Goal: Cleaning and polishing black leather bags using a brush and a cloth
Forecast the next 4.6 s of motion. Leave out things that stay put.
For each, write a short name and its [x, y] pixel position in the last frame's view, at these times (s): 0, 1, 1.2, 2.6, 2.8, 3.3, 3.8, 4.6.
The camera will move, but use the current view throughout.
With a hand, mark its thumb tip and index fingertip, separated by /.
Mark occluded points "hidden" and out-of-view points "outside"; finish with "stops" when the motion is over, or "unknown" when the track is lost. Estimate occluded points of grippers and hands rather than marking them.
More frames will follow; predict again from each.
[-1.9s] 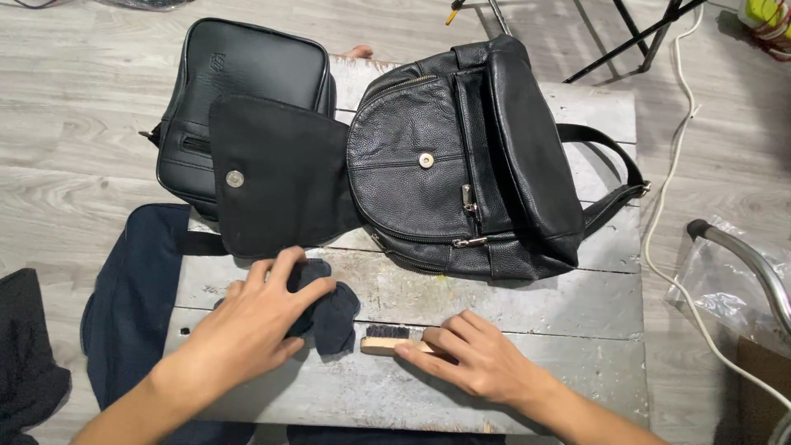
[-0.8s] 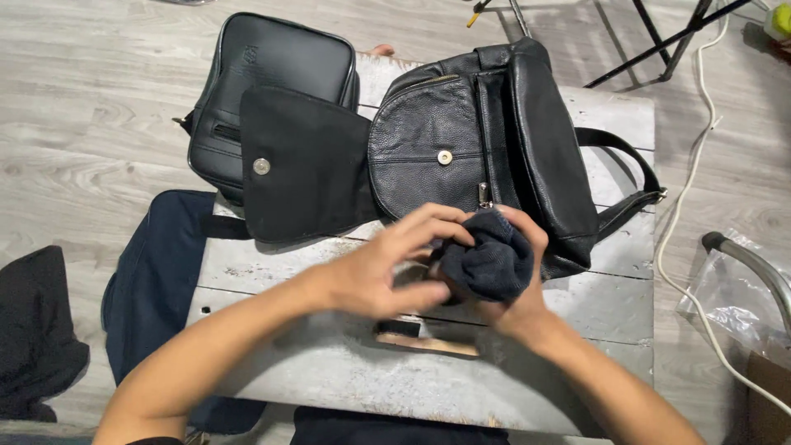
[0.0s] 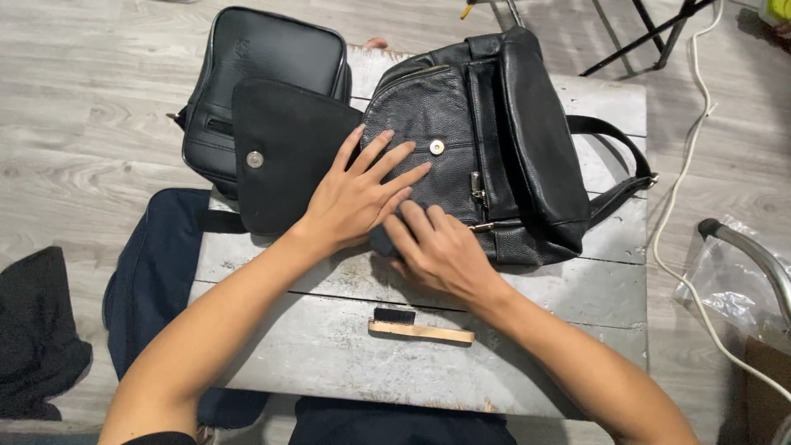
dark polishing cloth: [388, 237] [401, 233] [459, 258] [480, 250] [485, 249] [459, 245] [431, 242] [300, 250]
left hand: [408, 187]/[424, 164] [409, 189]/[435, 163] [410, 189]/[437, 163] [411, 191]/[438, 165] [412, 191]/[438, 165] [411, 192]/[438, 164] [411, 193]/[438, 163] [301, 276]/[323, 235]
right hand: [392, 246]/[388, 214] [403, 241]/[407, 214] [454, 258]/[454, 230] [481, 269]/[481, 234] [486, 271]/[486, 232] [460, 265]/[459, 231] [436, 261]/[439, 234] [404, 344]/[427, 298]

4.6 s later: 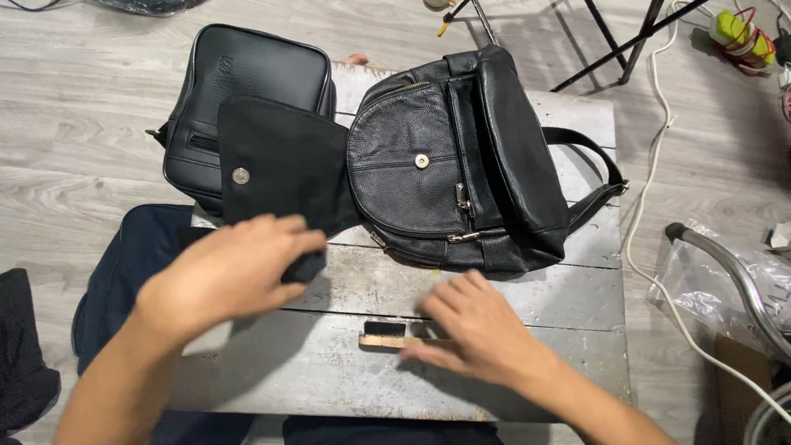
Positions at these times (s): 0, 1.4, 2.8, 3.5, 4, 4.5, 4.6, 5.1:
black leather backpack: [457, 163] [453, 171] [464, 166] [399, 172] [434, 184] [432, 177] [425, 169] [419, 168]
dark polishing cloth: [297, 265] [287, 307] stops
wooden brush with black bristles: [405, 341] [561, 184] [608, 192] [580, 202] [572, 217] [539, 229] [529, 226] [526, 224]
left hand: [295, 289]/[317, 249] [432, 159]/[410, 173] [394, 170]/[347, 145] [312, 153]/[303, 108] [354, 165]/[323, 122] [355, 142]/[326, 80] [344, 123]/[319, 59] [444, 278]/[471, 226]
right hand: [398, 354]/[420, 309] [521, 200]/[563, 201] [575, 188]/[586, 201] [542, 217]/[550, 228] [547, 227]/[563, 241] [522, 242]/[536, 254] [508, 242]/[523, 255] [508, 243]/[514, 251]

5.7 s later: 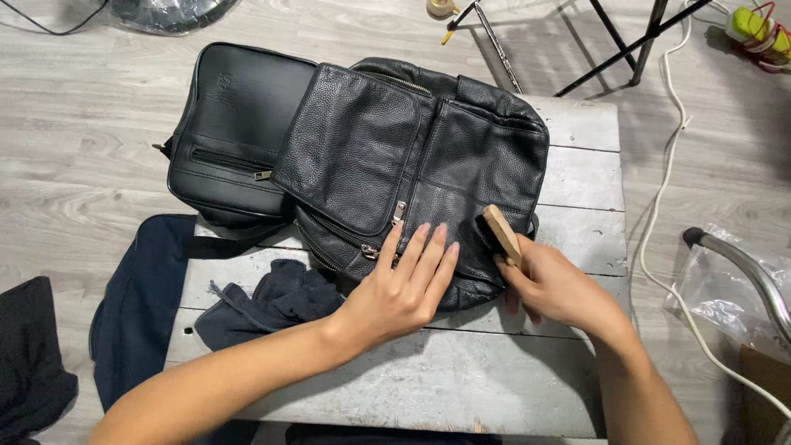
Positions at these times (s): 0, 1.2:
left hand: [436, 269]/[457, 245] [470, 312]/[491, 276]
right hand: [509, 264]/[504, 272] [540, 259]/[494, 225]

